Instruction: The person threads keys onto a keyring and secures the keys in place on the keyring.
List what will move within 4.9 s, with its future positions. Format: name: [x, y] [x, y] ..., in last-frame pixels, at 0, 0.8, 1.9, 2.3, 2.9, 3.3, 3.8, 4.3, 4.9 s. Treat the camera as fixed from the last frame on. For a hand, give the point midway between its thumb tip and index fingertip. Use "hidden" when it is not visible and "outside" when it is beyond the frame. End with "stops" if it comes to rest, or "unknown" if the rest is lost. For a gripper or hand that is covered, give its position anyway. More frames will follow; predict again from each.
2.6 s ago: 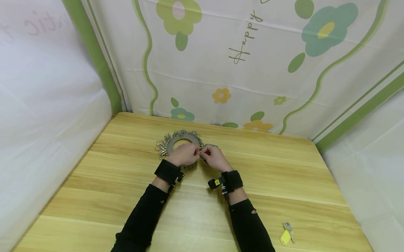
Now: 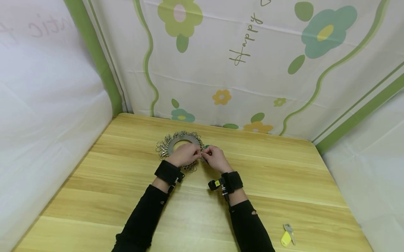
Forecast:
key with blue tag: [205, 161] [205, 162] [208, 165] [209, 167] [209, 168] [213, 168] stops
left hand: [199, 158] [198, 159] [194, 157] [191, 155] [186, 156] [183, 159] [188, 162] [194, 167] [194, 166]
right hand: [202, 155] [201, 156] [205, 165] [207, 167] [210, 167] [221, 169] [242, 186] [265, 205] [281, 219]

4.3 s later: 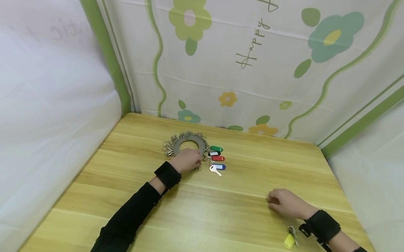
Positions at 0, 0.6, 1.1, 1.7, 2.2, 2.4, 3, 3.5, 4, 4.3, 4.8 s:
key with yellow tag: [291, 238] [291, 238] [291, 238] [290, 235] [286, 223] [283, 218] [271, 204] [260, 194] [247, 182] [239, 174] [222, 171]
right hand: [269, 206] [285, 221] [284, 226] [286, 230] [283, 215] [280, 209] [270, 198] [260, 189] [257, 184] [243, 172] [221, 162]

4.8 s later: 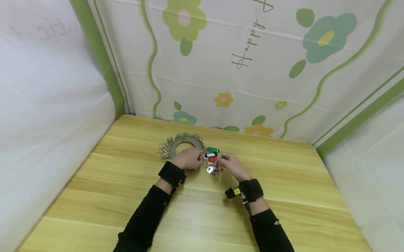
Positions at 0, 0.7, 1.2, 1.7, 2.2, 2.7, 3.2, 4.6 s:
key with yellow tag: [219, 173] [207, 165] [208, 164] [207, 165] hidden hidden hidden [207, 167]
right hand: [218, 163] [207, 161] [204, 158] [203, 157] [199, 159] stops

